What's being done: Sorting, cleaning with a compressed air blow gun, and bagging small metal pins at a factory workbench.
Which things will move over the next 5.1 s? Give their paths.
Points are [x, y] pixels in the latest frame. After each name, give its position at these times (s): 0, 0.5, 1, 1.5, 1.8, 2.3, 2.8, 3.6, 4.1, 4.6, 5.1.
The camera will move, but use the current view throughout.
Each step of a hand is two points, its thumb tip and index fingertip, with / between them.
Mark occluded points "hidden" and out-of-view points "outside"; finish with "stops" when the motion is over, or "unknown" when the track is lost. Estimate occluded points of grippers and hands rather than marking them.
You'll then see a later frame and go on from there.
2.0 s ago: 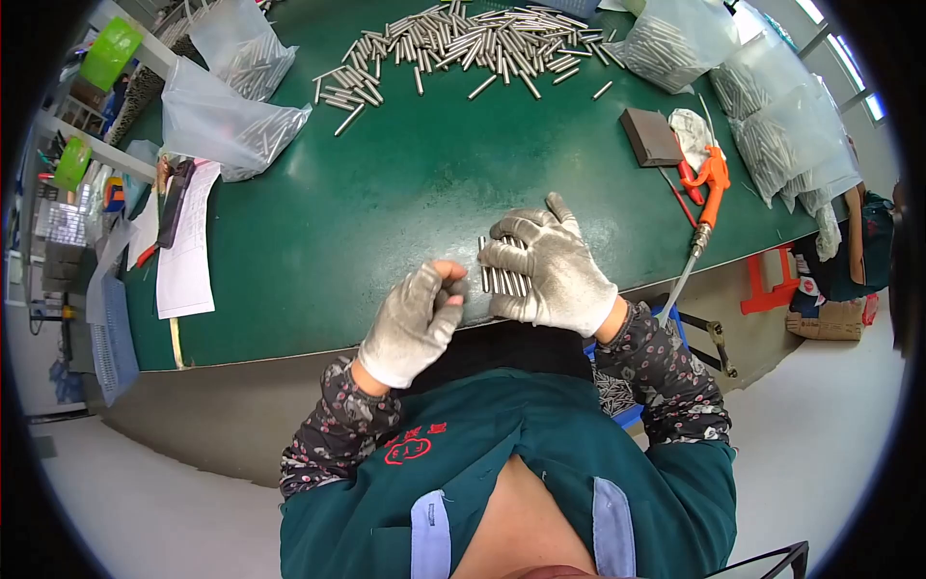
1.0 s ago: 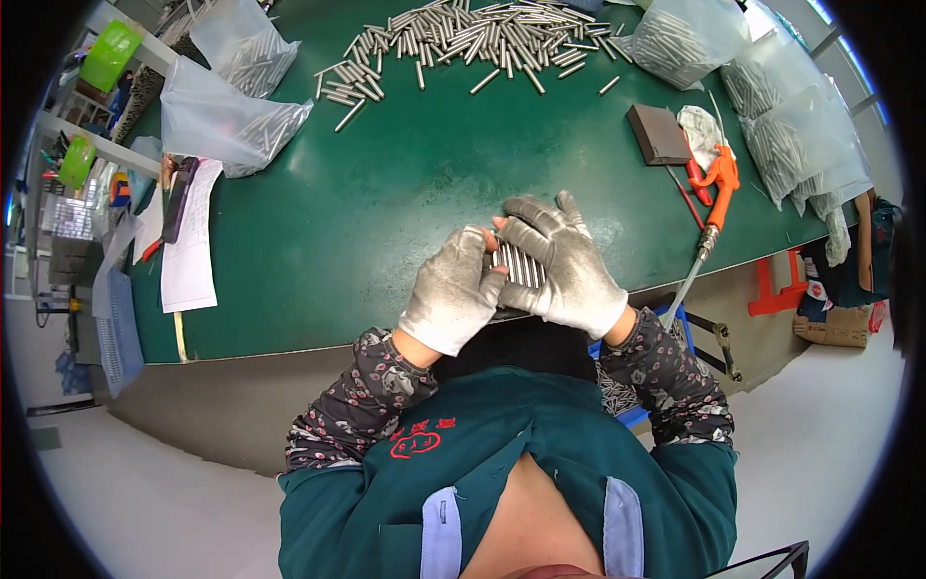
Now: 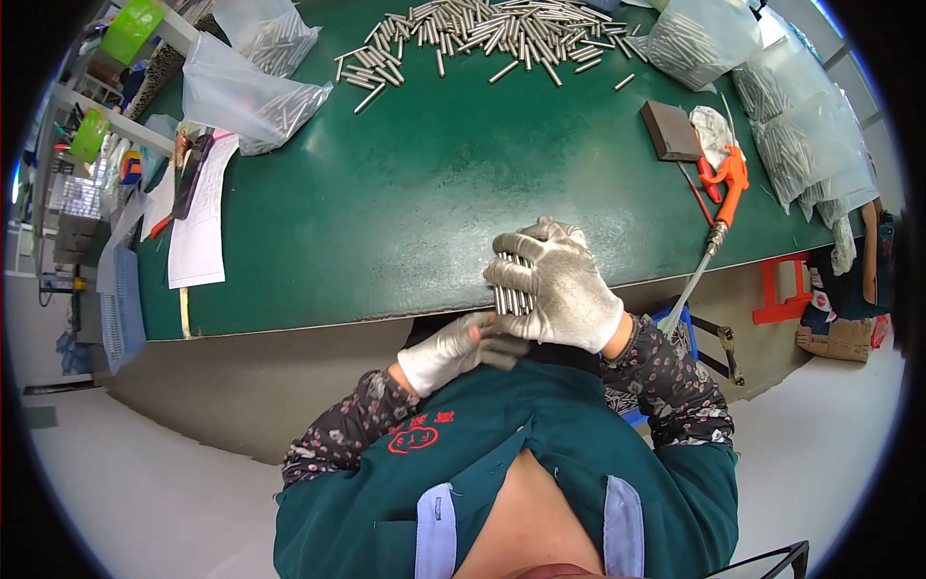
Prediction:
bundle of metal pins: [512, 287] [508, 324] [466, 314] [462, 198] [465, 174] [487, 196] [485, 187] [492, 187] [496, 185] [500, 184] [487, 186]
left hand: [481, 328]/[521, 329] [509, 325]/[537, 299] [491, 336]/[499, 265] [481, 222]/[488, 167] [498, 212]/[490, 162] [511, 235]/[505, 175] [514, 222]/[472, 116] [519, 221]/[487, 112] [508, 217]/[511, 122] [514, 215]/[512, 119] [501, 217]/[500, 123]
right hand: [505, 320]/[497, 276] [507, 340]/[498, 260] [466, 374]/[439, 268] [514, 164]/[519, 127] [497, 184]/[495, 155] [503, 209]/[507, 169] [509, 203]/[502, 170] [523, 196]/[520, 169] [551, 203]/[549, 159] [587, 199]/[582, 170] [710, 194]/[726, 214]

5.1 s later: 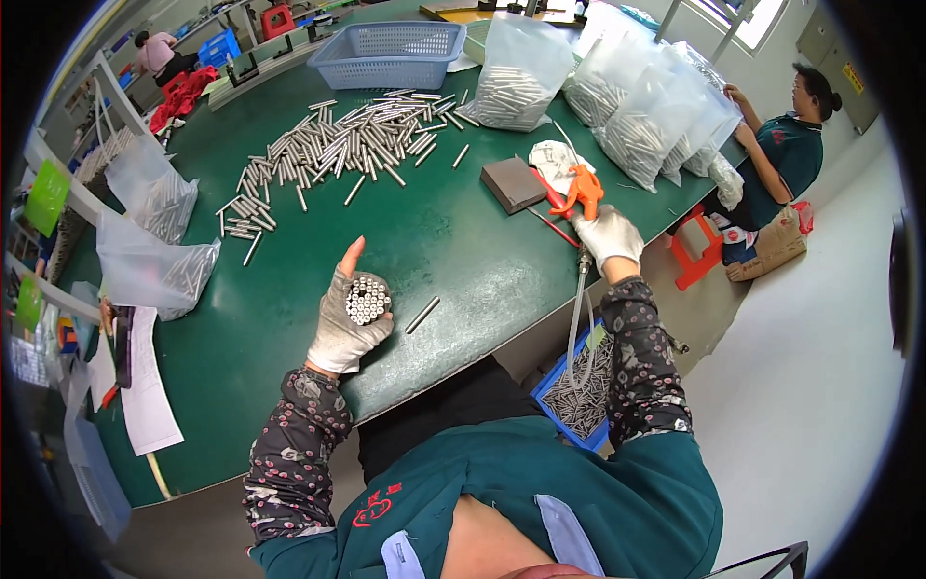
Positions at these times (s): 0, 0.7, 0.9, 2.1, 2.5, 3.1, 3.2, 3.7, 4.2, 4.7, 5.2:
bundle of metal pins: [368, 300] [379, 295] stops
orange air blow gun: [583, 193] [573, 390] [597, 386] [499, 257] [494, 244] [500, 240] [501, 245] [524, 243] [522, 273] [523, 249] [536, 248]
left hand: [389, 321]/[361, 241] [401, 319]/[367, 236] [402, 320]/[366, 236] [403, 314]/[394, 277] [404, 314]/[391, 264] [403, 314]/[390, 274] stops
right hand: [574, 216]/[597, 224] [609, 413]/[534, 392] [625, 427]/[588, 440] [542, 279]/[541, 242] [534, 274]/[540, 244] [536, 268]/[542, 240] [538, 272]/[542, 242] [555, 277]/[568, 248] [555, 302]/[561, 273] [554, 286]/[560, 255] [564, 281]/[575, 254]

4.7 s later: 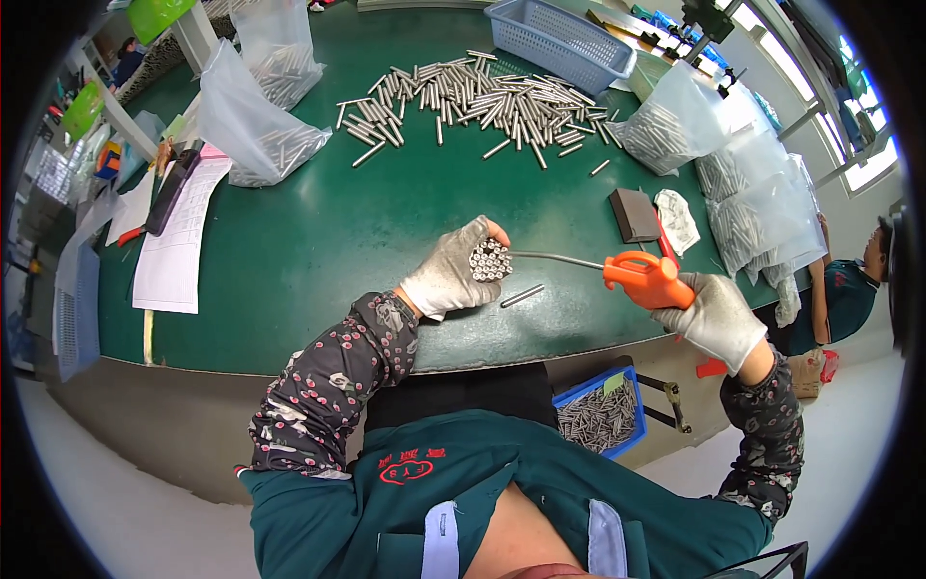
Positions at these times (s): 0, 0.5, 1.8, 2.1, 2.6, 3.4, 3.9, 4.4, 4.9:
orange air blow gun: [647, 279] [653, 283] [628, 261] [639, 266] [637, 280] [699, 221] [686, 236] [688, 244] [688, 244]
single metal pin: hidden hidden hidden hidden hidden [504, 298] [504, 298] [501, 292] [513, 279]
right hand: [653, 322]/[662, 298] [660, 322]/[672, 303] [637, 304]/[651, 282] [647, 306]/[660, 286] [644, 319]/[654, 292] [692, 248]/[691, 256] [682, 252]/[693, 242] [532, 307]/[524, 292] [523, 282]/[524, 269]

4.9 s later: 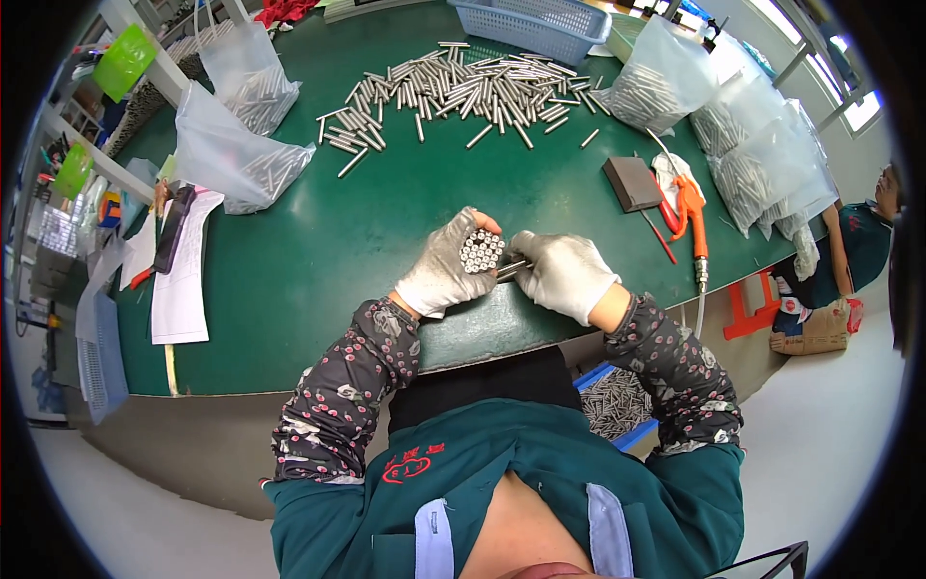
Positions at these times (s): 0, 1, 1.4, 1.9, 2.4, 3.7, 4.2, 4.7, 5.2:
bundle of metal pins: [482, 252] [477, 246] [461, 255] [460, 266] [468, 248] [459, 220] [459, 233] [456, 243] [452, 238]
left hand: [491, 278]/[495, 235] [498, 280]/[485, 192] [493, 290]/[457, 187] [476, 299]/[449, 219] [477, 293]/[428, 197] [481, 220]/[462, 190] [484, 253]/[476, 213] [476, 276]/[467, 197] [472, 271]/[465, 194]
right hand: [521, 268]/[522, 254] [458, 258]/[488, 215] [433, 283]/[447, 198] [432, 284]/[432, 238] [469, 212]/[463, 211] [485, 201]/[460, 197] [476, 239]/[479, 232] [482, 245]/[477, 223] [475, 246]/[471, 224]

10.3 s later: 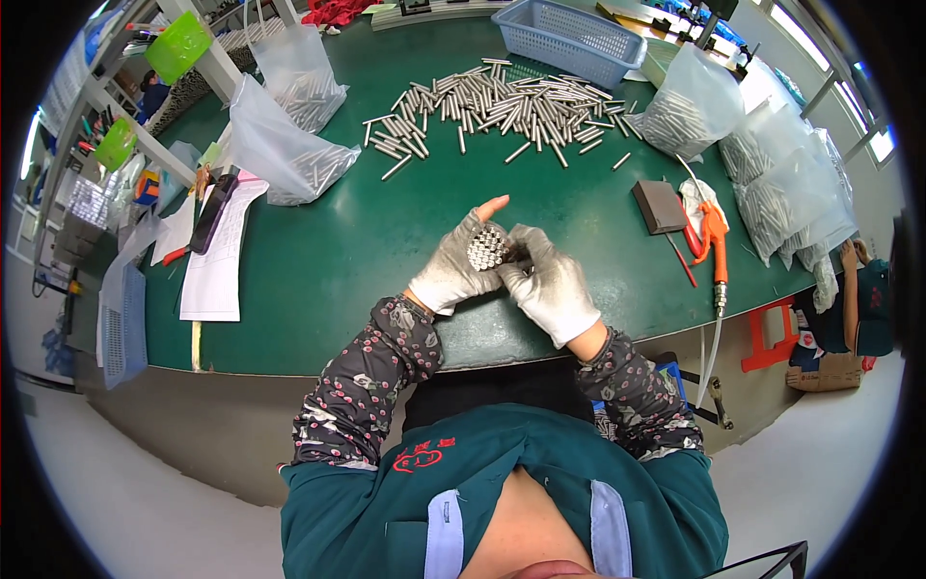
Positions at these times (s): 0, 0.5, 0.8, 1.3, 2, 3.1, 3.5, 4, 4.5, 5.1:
right hand: [512, 263]/[510, 239] [498, 271]/[493, 256] [507, 263]/[509, 253] [525, 247]/[527, 239] [529, 240]/[530, 236] [505, 260]/[500, 246] [517, 253]/[514, 243] [536, 234]/[532, 229] [544, 258]/[546, 243] [505, 268]/[515, 248]

